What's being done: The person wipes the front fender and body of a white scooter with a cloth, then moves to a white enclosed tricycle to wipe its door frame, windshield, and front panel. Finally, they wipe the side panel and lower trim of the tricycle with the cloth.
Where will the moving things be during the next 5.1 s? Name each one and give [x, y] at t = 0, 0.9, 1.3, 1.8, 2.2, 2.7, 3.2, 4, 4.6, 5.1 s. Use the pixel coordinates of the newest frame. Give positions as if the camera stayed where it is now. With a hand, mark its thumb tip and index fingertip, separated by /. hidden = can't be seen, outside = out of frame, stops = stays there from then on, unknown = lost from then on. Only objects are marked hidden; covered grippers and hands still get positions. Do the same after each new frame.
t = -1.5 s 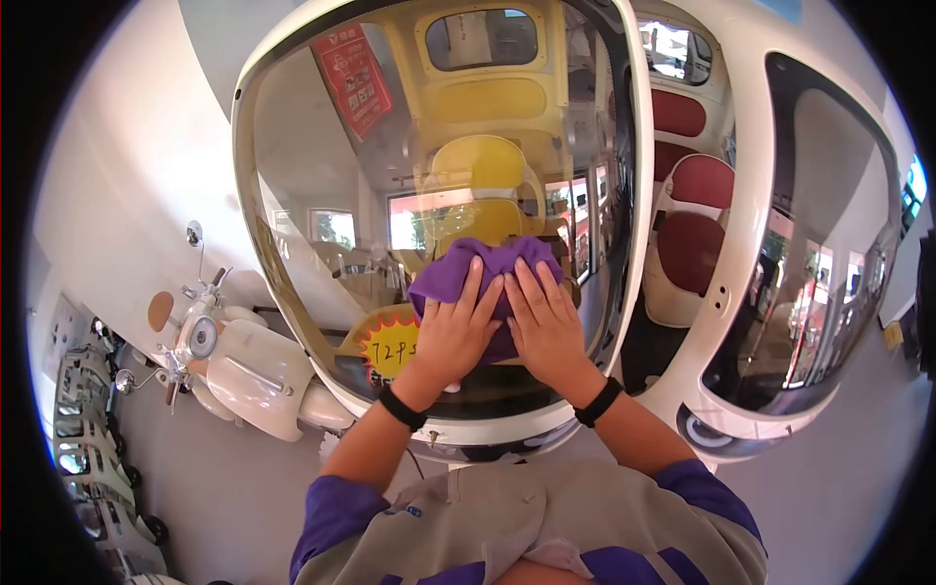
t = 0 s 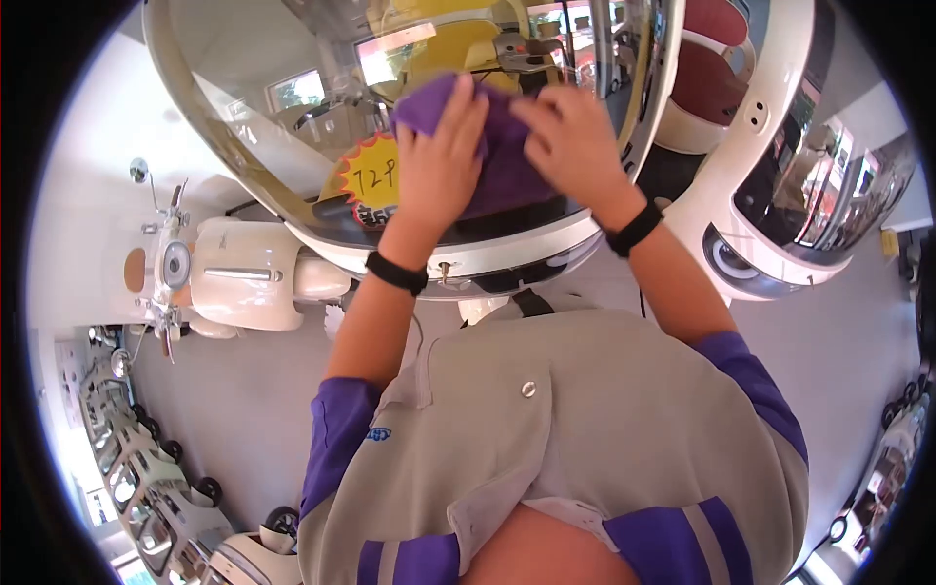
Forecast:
purple cleaning cloth: [483, 139] [632, 100] [658, 116] [638, 154] [676, 30] [624, 66] [543, 152] [407, 214] [318, 228] [311, 193]
left hand: [472, 145]/[483, 100] [638, 107]/[653, 63] [643, 112]/[665, 76] [630, 173]/[647, 145] [673, 50]/[675, 9] [630, 88]/[626, 42] [548, 182]/[530, 139] [419, 224]/[387, 200] [328, 222]/[289, 213] [334, 203]/[290, 174]
right hand: [535, 132]/[518, 108] [660, 116]/[666, 89] [675, 119]/[682, 91] [658, 170]/[666, 139] [690, 57]/[701, 26] [652, 92]/[651, 56] [572, 164]/[557, 136] [439, 221]/[402, 213] [346, 235]/[317, 224] [338, 183]/[317, 176]

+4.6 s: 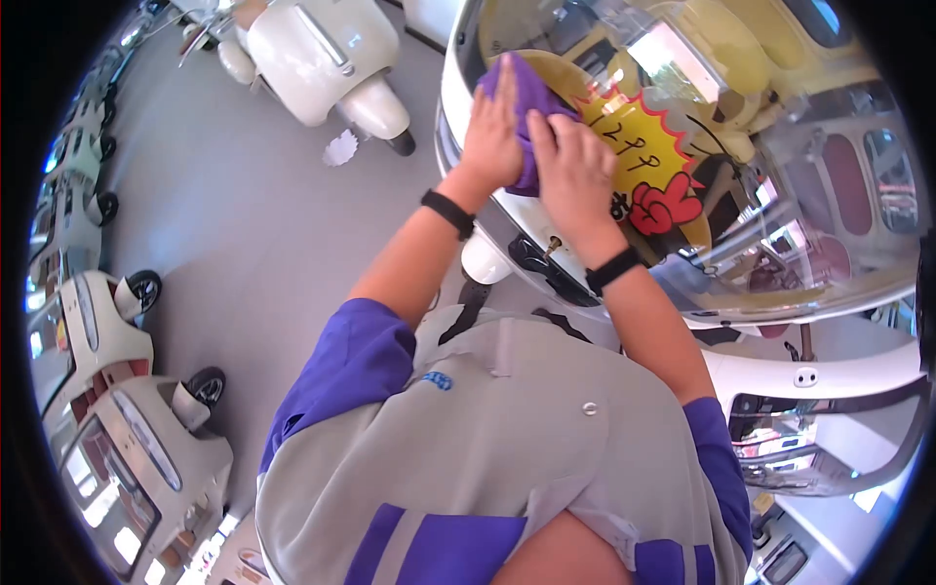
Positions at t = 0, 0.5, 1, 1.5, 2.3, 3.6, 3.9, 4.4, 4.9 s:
purple cleaning cloth: [524, 114] [589, 100] [550, 139] [504, 168] [617, 249] [743, 322] [808, 317] [808, 322] [789, 326]
left hand: [530, 117]/[510, 64] [582, 127]/[586, 54] [546, 149]/[548, 89] [509, 182]/[500, 127] [615, 267]/[630, 224] [747, 344]/[772, 342] [799, 330]/[824, 329] [798, 340]/[825, 338] [780, 340]/[803, 336]
right hand: [544, 155]/[536, 115] [632, 138]/[629, 109] [579, 177]/[574, 155] [532, 202]/[527, 185] [630, 304]/[647, 298] [737, 341]/[755, 328] [799, 336]/[818, 332] [788, 337]/[805, 329] [777, 339]/[793, 327]

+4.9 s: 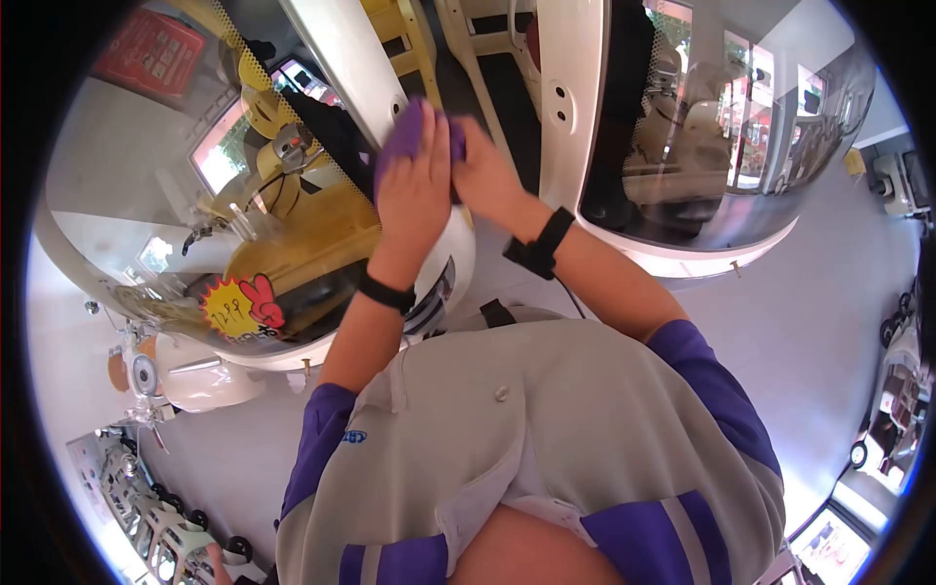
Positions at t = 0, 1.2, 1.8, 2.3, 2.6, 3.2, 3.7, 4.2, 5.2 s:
purple cleaning cloth: [421, 140] [576, 118] [553, 184] [596, 128] [610, 24] outside [609, 77] [651, 33] [717, 127]
left hand: [436, 164]/[436, 118] [569, 136]/[568, 98] [577, 210]/[569, 170] [616, 152]/[598, 98] [620, 51]/[604, 0] outside [613, 96]/[591, 38] [647, 65]/[629, 19] [707, 162]/[724, 113]
right hand: [454, 155]/[449, 117] [587, 149]/[582, 112] [562, 218]/[546, 197] [618, 170]/[606, 133] [652, 69]/[637, 21] outside [644, 126]/[632, 77] [692, 92]/[692, 43] [737, 186]/[746, 147]

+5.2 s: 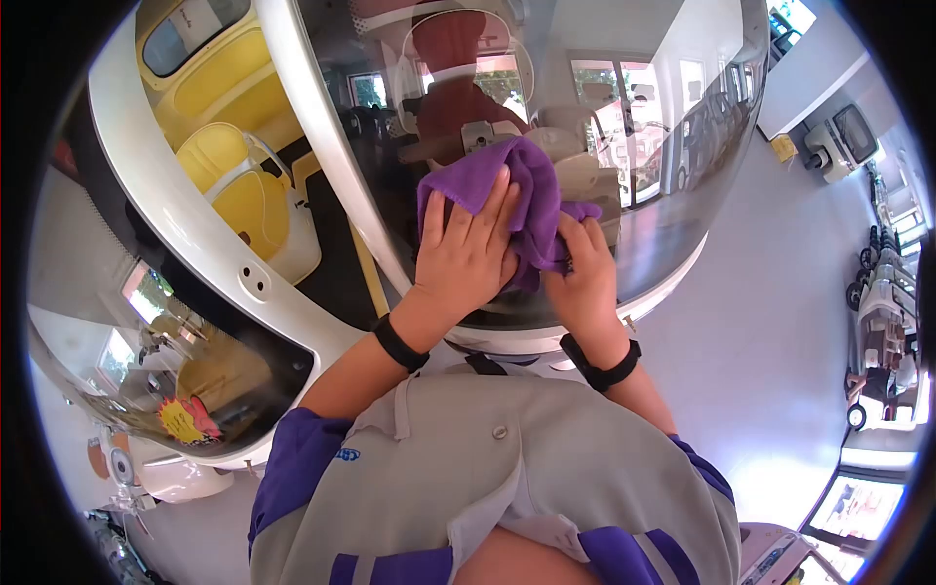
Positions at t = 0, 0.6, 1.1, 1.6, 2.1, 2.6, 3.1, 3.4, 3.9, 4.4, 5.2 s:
purple cleaning cloth: [509, 202] [542, 188] [519, 196] [451, 241] [571, 145] [653, 146] [631, 273] [672, 181] [699, 226] [705, 243] [433, 289]
left hand: [507, 244]/[509, 184] [495, 221]/[507, 168] [467, 227]/[486, 197] [437, 271]/[427, 234] [523, 176]/[547, 134] [625, 163]/[635, 127] [610, 298]/[621, 274] [644, 198]/[654, 163] [685, 253]/[695, 228] [691, 261]/[703, 241] [462, 316]/[454, 306]
right hand: [553, 257]/[548, 212] [623, 181]/[637, 137] [564, 190]/[552, 145] [453, 276]/[459, 235] [590, 161]/[615, 122] [659, 177]/[683, 142] [639, 290]/[654, 267] [678, 208]/[702, 179] [688, 256]/[715, 236] [697, 258]/[715, 246] [447, 305]/[430, 290]

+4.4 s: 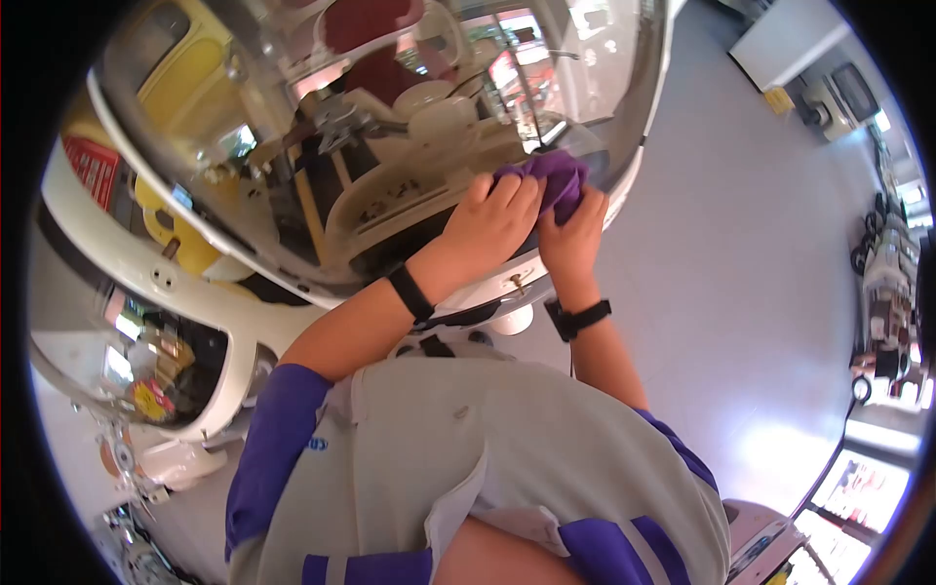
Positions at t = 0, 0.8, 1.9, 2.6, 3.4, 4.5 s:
purple cleaning cloth: [550, 181] [270, 275] [252, 277] [282, 297] [393, 312] [514, 274]
left hand: [521, 206]/[536, 179] [307, 295]/[298, 286] [279, 293]/[271, 274] [316, 296]/[297, 280] [391, 329]/[388, 313] [503, 297]/[506, 288]
right hand: [551, 203]/[576, 183] [264, 288]/[251, 278] [253, 293]/[236, 283] [289, 311]/[272, 301] [416, 328]/[407, 317] [538, 283]/[532, 257]

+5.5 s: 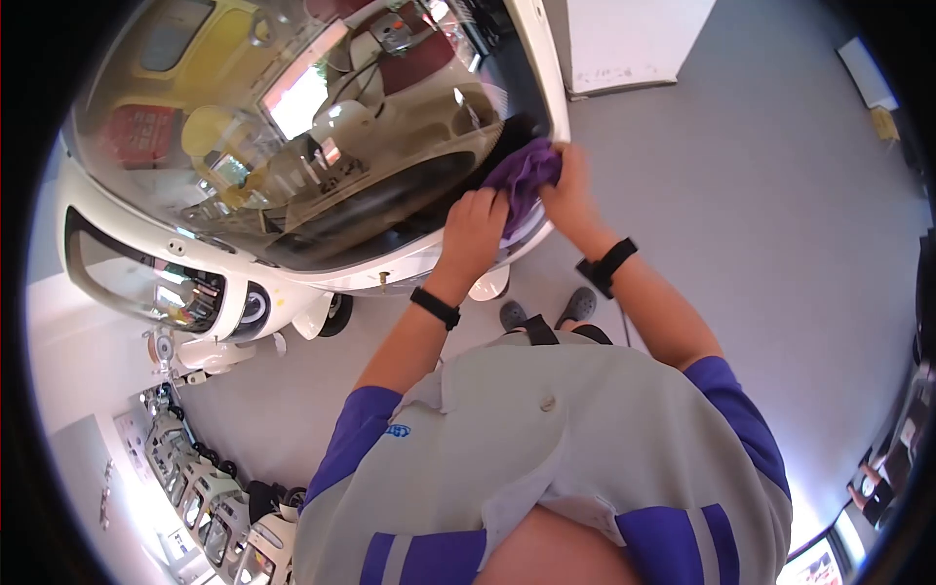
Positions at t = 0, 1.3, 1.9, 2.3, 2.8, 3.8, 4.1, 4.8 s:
purple cleaning cloth: [522, 178] [484, 54] [456, 12] outside outside outside [454, 1] [495, 95]
left hand: [499, 214]/[505, 189] [483, 101]/[475, 74] [451, 52]/[438, 28] outside unknown
right hand: [549, 179]/[551, 145] [502, 53]/[486, 24] [474, 13]/outside outside unknown

